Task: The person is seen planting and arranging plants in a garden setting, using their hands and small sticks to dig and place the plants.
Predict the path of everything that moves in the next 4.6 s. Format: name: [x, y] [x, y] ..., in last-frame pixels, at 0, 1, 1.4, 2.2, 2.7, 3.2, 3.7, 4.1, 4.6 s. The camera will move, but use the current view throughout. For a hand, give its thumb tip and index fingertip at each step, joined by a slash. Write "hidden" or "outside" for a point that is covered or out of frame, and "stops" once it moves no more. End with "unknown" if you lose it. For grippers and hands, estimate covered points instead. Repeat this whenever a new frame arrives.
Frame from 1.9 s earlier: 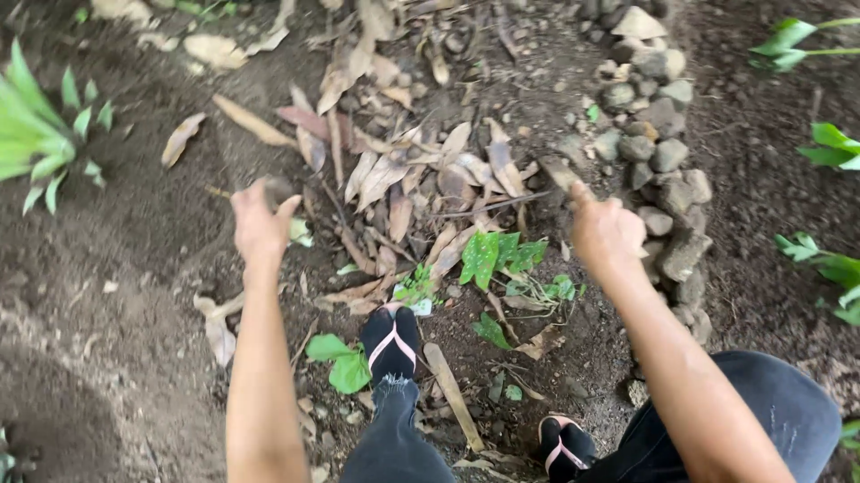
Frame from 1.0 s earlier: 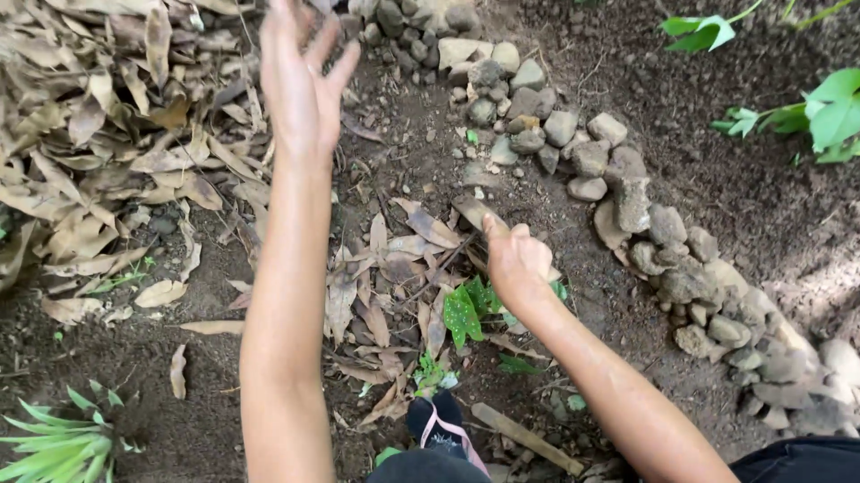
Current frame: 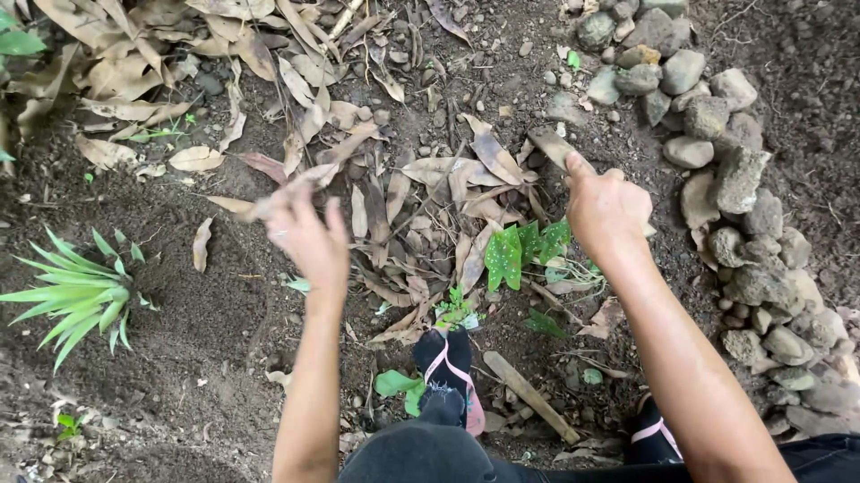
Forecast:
handful of dark brown stones: hidden hidden hidden [435, 268] [432, 261] [441, 179] [455, 44] hidden hidden
left hand: [338, 208]/[308, 192] [407, 254]/[395, 227] [431, 270]/[433, 247] [392, 258]/[385, 238] [444, 282]/[437, 257] [436, 281]/[430, 260] [432, 15]/[451, 20] [421, 124]/[418, 126] [431, 215]/[421, 197]

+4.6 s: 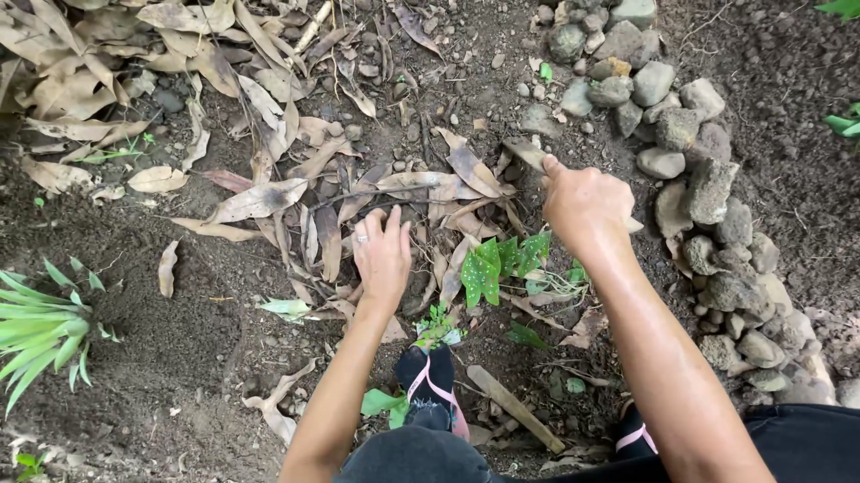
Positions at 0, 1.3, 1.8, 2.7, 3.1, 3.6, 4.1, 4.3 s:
flat wooden stick: [533, 157] [509, 154] [504, 158] [439, 234] [557, 294] [485, 253] [457, 204] [391, 241]
left hand: [408, 227]/[397, 209] outside [361, 192]/[315, 134] [358, 191]/[318, 127] [358, 191]/[320, 124] [358, 191]/[320, 124] [360, 192]/[318, 127] [338, 191]/[318, 127]
right hand: [544, 182]/[544, 160] [521, 177]/[522, 174] [509, 190]/[512, 184] [456, 262]/[465, 237] [521, 318]/[546, 297] [475, 302]/[474, 268] [448, 266]/[458, 227] [425, 293]/[423, 261]

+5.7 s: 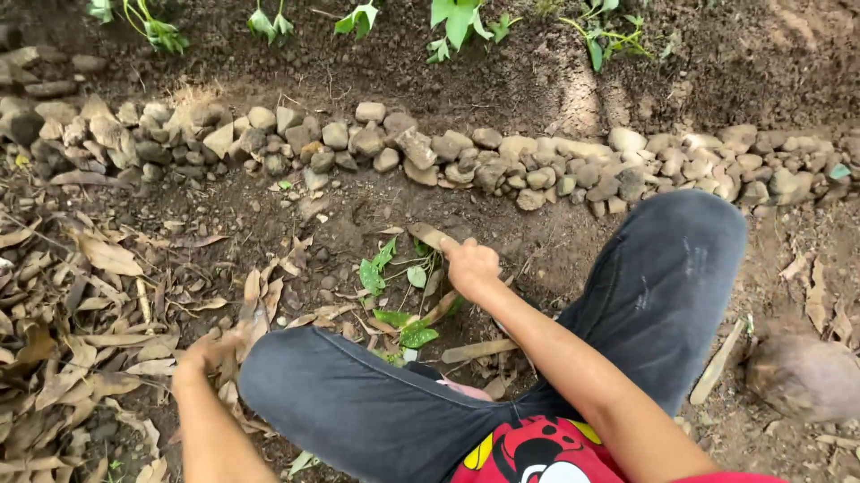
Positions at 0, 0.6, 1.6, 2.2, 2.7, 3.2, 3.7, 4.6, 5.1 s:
flat wooden stick: [433, 237] [431, 237] [433, 275] [434, 264] [446, 215] [444, 216] [443, 225] [446, 233] [447, 238]
left hand: [238, 331]/[223, 340] [419, 269]/[396, 243] [415, 291]/[380, 287] [395, 285]/[379, 285] [389, 264]/[379, 249] [225, 202]/[233, 219] [398, 275]/[390, 273] [323, 338]/[312, 341] [105, 482]/[85, 479]
right hand: [455, 256]/[445, 245] [455, 257]/[444, 242] [459, 285]/[445, 273] [463, 275]/[449, 267] [475, 230]/[458, 219] [472, 225]/[455, 218] [473, 236]/[464, 228] [464, 242]/[457, 238] [468, 231]/[461, 225]

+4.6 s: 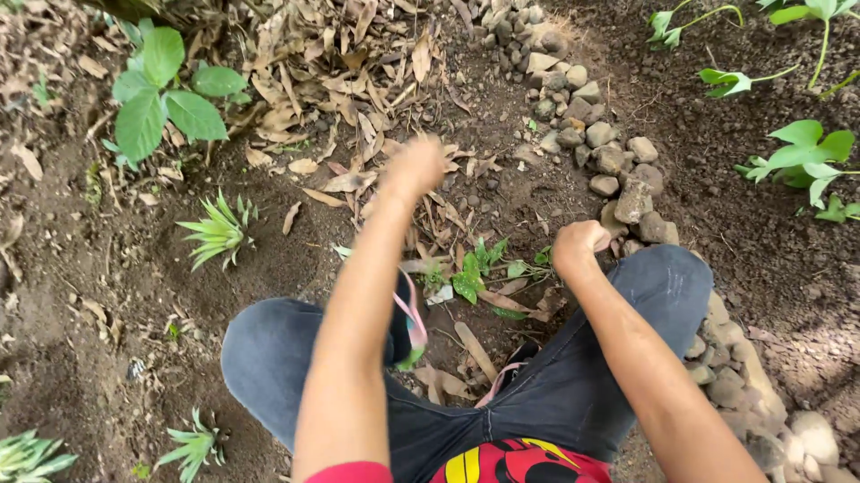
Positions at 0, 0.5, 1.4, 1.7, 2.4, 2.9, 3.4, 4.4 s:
flat wooden stick: [575, 236] [572, 241] [574, 237] [578, 237] [546, 224] [498, 110] stops
left hand: [440, 164]/[435, 161] [313, 77]/[311, 71] [320, 125]/[312, 124] [322, 118]/[312, 112] [303, 104]/[301, 104] [311, 101]/[298, 99] [311, 84]/[291, 82] [413, 83]/[405, 54]
right hand: [576, 258]/[576, 252] [588, 253]/[592, 248] [583, 248]/[584, 248] [581, 251]/[590, 254] [548, 235]/[562, 232] [495, 118]/[505, 121] [499, 114]/[505, 120] [492, 121]/[504, 116]

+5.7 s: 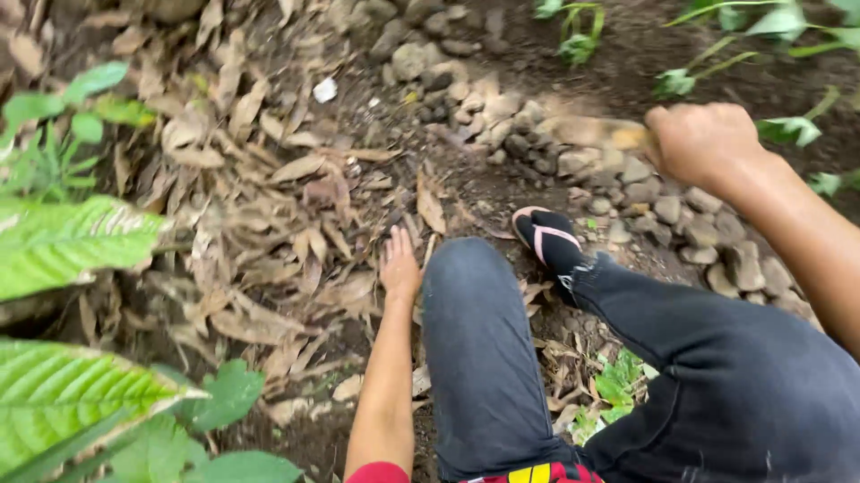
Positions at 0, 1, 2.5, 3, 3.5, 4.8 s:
flat wooden stick: [605, 133] [579, 164] [615, 136] [623, 116] [598, 126] [594, 125]
left hand: [412, 263]/[402, 231] [261, 300]/[241, 287] [373, 241]/[353, 224] [358, 237]/[352, 230] [391, 175]/[380, 165] [371, 202]/[350, 187]
right hand: [643, 147]/[660, 136] [598, 185]/[614, 164] [629, 165]/[652, 147] [647, 135]/[638, 116] [618, 147]/[610, 141] [614, 150]/[609, 141]

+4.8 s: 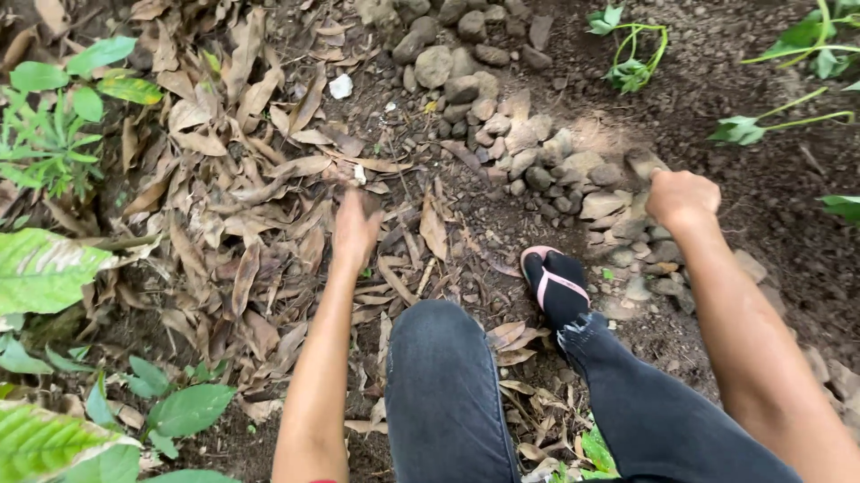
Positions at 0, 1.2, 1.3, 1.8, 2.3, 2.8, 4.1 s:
flat wooden stick: [646, 165] [659, 161] [655, 162] [613, 158] [578, 149] hidden [606, 154]
small white stone: hidden hidden hidden hidden [521, 105] [553, 127] hidden
left hand: [376, 215]/[356, 194] [411, 229]/[403, 221] [395, 234]/[392, 227] [284, 219]/[279, 221] [520, 94]/[511, 88] [555, 118]/[563, 130] [542, 153]/[532, 157]
right hand: [665, 199]/[660, 186] [677, 183]/[664, 172] [679, 184]/[665, 170] [625, 166]/[620, 156] [602, 161]/[600, 163] [603, 165]/[598, 162] [621, 177]/[615, 166]

